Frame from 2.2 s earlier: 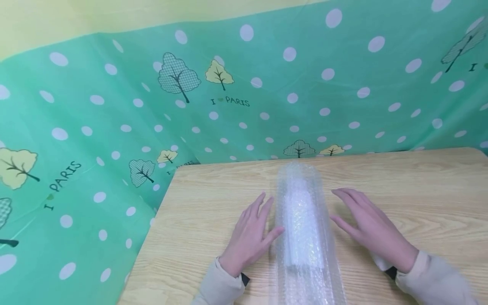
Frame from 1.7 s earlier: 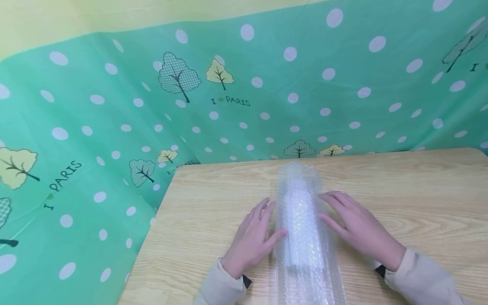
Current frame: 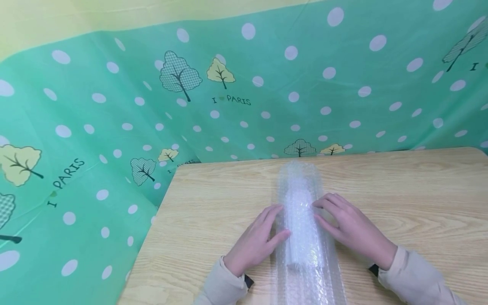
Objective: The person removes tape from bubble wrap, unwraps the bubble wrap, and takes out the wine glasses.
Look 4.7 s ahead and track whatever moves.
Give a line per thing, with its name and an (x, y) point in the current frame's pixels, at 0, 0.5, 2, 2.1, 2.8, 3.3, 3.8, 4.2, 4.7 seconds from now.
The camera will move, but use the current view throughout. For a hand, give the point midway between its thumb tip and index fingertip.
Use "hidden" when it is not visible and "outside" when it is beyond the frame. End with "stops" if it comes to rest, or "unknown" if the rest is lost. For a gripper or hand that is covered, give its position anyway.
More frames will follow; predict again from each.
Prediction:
left hand: (285, 219) (285, 220) (285, 220) (285, 220) (284, 219) (289, 219) (302, 231) (306, 238) (296, 234)
right hand: (313, 213) (313, 215) (314, 216) (314, 216) (311, 220) (310, 218) (305, 222) (305, 222) (311, 220)

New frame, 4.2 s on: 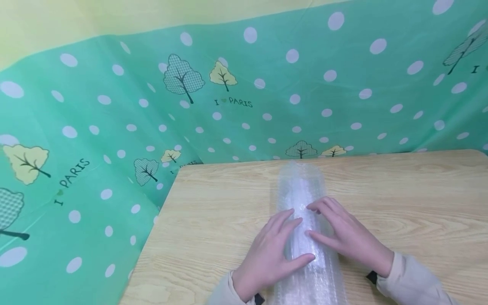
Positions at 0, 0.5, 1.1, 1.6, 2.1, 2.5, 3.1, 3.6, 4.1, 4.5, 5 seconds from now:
left hand: (306, 238) (296, 234) (289, 228) (285, 227) (277, 221) (272, 222) (270, 222) (265, 220) (257, 217) (251, 215) (244, 214)
right hand: (306, 223) (311, 220) (316, 218) (322, 219) (329, 221) (336, 222) (345, 220) (358, 218) (366, 219) (367, 215) (374, 211)

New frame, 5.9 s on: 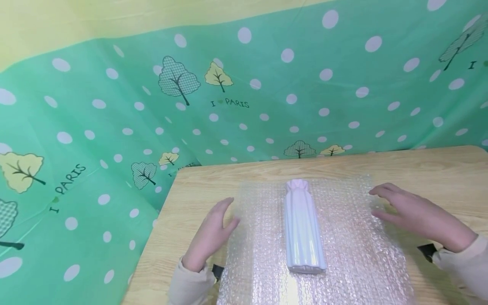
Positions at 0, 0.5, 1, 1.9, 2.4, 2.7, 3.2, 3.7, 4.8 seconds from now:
left hand: (233, 209) (236, 205) (243, 211) (261, 230) (274, 219) (278, 215) (282, 212) (288, 213) (291, 215)
right hand: (370, 203) (360, 199) (347, 202) (326, 206) (317, 208) (316, 205) (312, 207) (306, 211) (306, 212)

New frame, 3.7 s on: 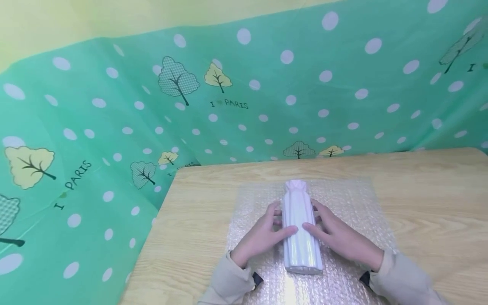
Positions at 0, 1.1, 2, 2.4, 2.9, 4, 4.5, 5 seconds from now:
white ribbed vase: (300, 226) (301, 227) (300, 225) (299, 222) (300, 220) (299, 211) stops

